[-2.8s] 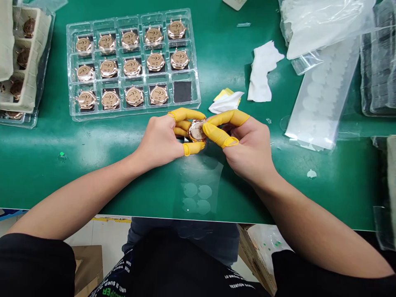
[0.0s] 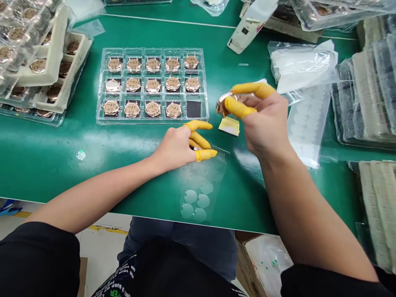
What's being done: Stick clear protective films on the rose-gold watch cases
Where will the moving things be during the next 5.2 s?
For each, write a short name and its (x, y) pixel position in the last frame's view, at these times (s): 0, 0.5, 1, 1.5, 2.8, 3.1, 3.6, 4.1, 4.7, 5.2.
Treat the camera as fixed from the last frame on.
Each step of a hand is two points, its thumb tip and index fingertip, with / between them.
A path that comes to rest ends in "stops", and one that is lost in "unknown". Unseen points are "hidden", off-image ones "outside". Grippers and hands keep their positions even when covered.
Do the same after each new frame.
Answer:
rose-gold watch case: (225, 105) (213, 107) (202, 109) (194, 110) stops
rose-gold watch case: (174, 110) (174, 110) (173, 112) (209, 111) (205, 139) (205, 140) (205, 137) (211, 141) (212, 147) (213, 150)
clear sheet of round protective films: (199, 190) (198, 191) (198, 189) (199, 190) (195, 188) (196, 188) (199, 187) (207, 187) (218, 188) (221, 191)
left hand: (213, 157)/(213, 131) (211, 155)/(213, 143) (210, 154)/(213, 148) (215, 155)/(212, 140) (209, 155)/(211, 132) (211, 155)/(212, 133) (209, 154)/(210, 130) (210, 154)/(217, 131) (207, 155)/(220, 137) (212, 164)/(218, 139)
right hand: (212, 109)/(222, 98) (178, 106)/(183, 103) (175, 115)/(176, 108) (201, 111)/(211, 99) (210, 142)/(209, 144) (210, 139)/(210, 140) (209, 135)/(208, 135) (223, 135)/(220, 125) (222, 139)/(220, 137) (226, 128)/(227, 137)

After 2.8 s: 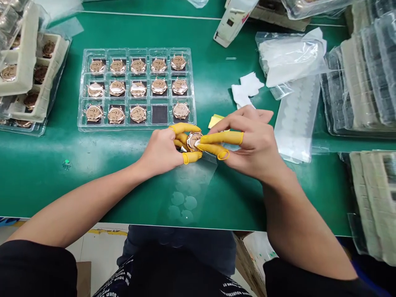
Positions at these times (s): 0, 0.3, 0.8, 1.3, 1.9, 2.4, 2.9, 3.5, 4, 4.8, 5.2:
rose-gold watch case: (194, 141) (194, 142) (194, 138) (199, 143) (201, 149) (202, 151) (194, 138) (194, 137) (194, 137) (195, 137) (194, 140)
yellow and white pad: (217, 121) (217, 121) (217, 121) (217, 121) (217, 121) (217, 121) (217, 121) (217, 121) (217, 121) (220, 125) (209, 137)
clear sheet of round protective films: (186, 192) (188, 192) (190, 191) (198, 191) (208, 191) (212, 194) (207, 194) stops
left hand: (199, 157)/(200, 133) (200, 157)/(201, 134) (199, 156)/(199, 131) (199, 156)/(205, 133) (197, 157)/(209, 139) (202, 166)/(207, 140) (198, 156)/(198, 129) (198, 156)/(200, 128) (200, 155)/(199, 128) (200, 155)/(199, 127) (198, 157)/(200, 131)
right hand: (198, 145)/(198, 146) (199, 142)/(199, 142) (197, 138)/(196, 137) (212, 136)/(208, 126) (211, 139)/(209, 138) (215, 128)/(217, 137) (199, 140)/(201, 139) (197, 137)/(201, 139) (199, 135)/(202, 136) (213, 126)/(222, 119) (204, 139)/(210, 143)

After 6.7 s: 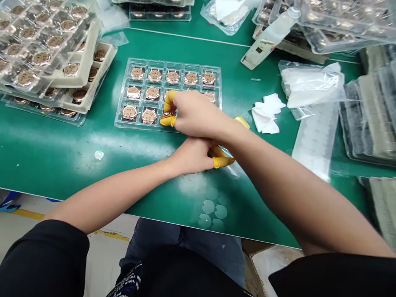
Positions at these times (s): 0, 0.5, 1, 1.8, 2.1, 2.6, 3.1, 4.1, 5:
rose-gold watch case: (201, 126) (190, 118) stops
rose-gold watch case: (168, 118) (234, 143) (227, 142) (225, 141) (222, 142) (230, 141) (229, 136) (226, 139) (230, 140)
small white wiping cloth: (264, 120) (264, 120) (270, 113) (229, 146) (224, 142) (288, 119) stops
clear sheet of round protective films: (217, 201) (226, 196) (228, 192) (228, 194) (229, 193) (228, 193) (231, 191) (228, 192) (224, 191)
left hand: (223, 160)/(222, 155) (233, 162)/(230, 136) (226, 158)/(226, 136) (224, 158)/(225, 135) (225, 158)/(225, 134) (224, 155)/(229, 133) (228, 154)/(224, 129) (223, 154)/(225, 131) (227, 157)/(225, 131)
right hand: (165, 120)/(168, 113) (223, 146)/(225, 132) (265, 106)/(268, 108) (227, 141)/(225, 143) (226, 138)/(222, 140) (241, 143)/(241, 131) (253, 141)/(257, 141) (225, 138)/(228, 139) (218, 144)/(223, 141)

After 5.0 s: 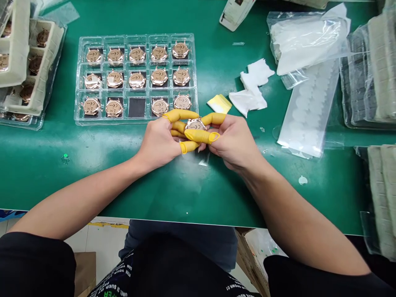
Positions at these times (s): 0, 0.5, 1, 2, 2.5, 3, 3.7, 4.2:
yellow and white pad: (219, 104) (219, 104) (219, 104) (196, 126) (211, 121) (214, 121) (217, 100) (217, 100)
clear sheet of round protective films: (198, 183) (190, 183) (184, 184) (182, 185) (188, 185) (188, 186) (181, 185) (176, 181)
left hand: (200, 147)/(198, 117) (201, 144)/(198, 116) (200, 146)/(199, 118) (196, 146)/(199, 121) (198, 146)/(199, 119) (197, 145)/(199, 117) (204, 129)/(196, 113) (193, 126)/(191, 119)
right hand: (183, 135)/(194, 130) (200, 117)/(200, 130) (219, 101)/(220, 101) (204, 119)/(193, 122) (221, 118)/(205, 128) (222, 115)/(209, 121) (197, 129)/(202, 107) (190, 135)/(200, 112)

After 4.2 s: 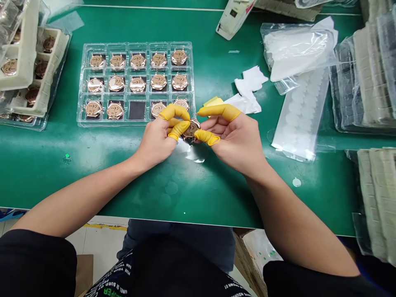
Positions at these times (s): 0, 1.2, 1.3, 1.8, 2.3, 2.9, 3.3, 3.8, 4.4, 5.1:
yellow and white pad: (213, 102) (213, 102) (213, 102) (213, 102) (213, 102) (213, 102) (213, 102) (213, 102) (225, 108) (218, 115)
left hand: (190, 128)/(188, 122) (195, 125)/(188, 125) (192, 125)/(187, 126) (182, 125)/(184, 124) (177, 131)/(186, 126) (179, 129)/(185, 124) (185, 127)/(191, 111) (196, 141)/(192, 113) (192, 143)/(193, 117) (193, 144)/(192, 118)
right hand: (188, 137)/(196, 116) (187, 142)/(194, 121) (187, 140)/(195, 120) (185, 138)/(195, 123) (182, 140)/(192, 125) (181, 142)/(198, 123) (184, 139)/(199, 115) (197, 127)/(200, 114) (223, 108)/(217, 110) (219, 119)/(211, 121)

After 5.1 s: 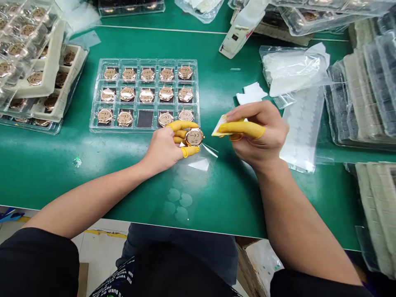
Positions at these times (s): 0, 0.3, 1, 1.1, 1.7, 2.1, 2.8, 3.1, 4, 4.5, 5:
rose-gold watch case: (194, 137) (193, 137) (193, 135) (194, 135) (191, 134) (188, 130) (190, 134) (191, 136) (186, 129) (184, 125) (179, 120)
yellow and white pad: (223, 126) (223, 125) (260, 105) (271, 103) (270, 100) (210, 137) (210, 138) (206, 140) (230, 118) stops
clear sheet of round protective films: (183, 190) (182, 191) (183, 189) (184, 189) (184, 190) (184, 190) (179, 192) (178, 192) (177, 204) (182, 191) (182, 191)
left hand: (199, 152)/(198, 128) (198, 152)/(197, 128) (199, 150)/(194, 127) (200, 151)/(195, 127) (194, 146)/(190, 124) (193, 144)/(188, 122) (196, 147)/(192, 125) (194, 149)/(194, 126) (210, 176)/(203, 169) (176, 132)/(183, 116) (178, 130)/(176, 111)
right hand: (223, 130)/(217, 131) (214, 128)/(217, 113) (254, 105)/(242, 114) (261, 104)/(245, 116) (273, 92)/(263, 99) (207, 144)/(203, 138) (202, 138)/(205, 137) (202, 141)/(203, 140) (228, 99)/(224, 114) (302, 93)/(263, 112) (362, 80)/(309, 65)

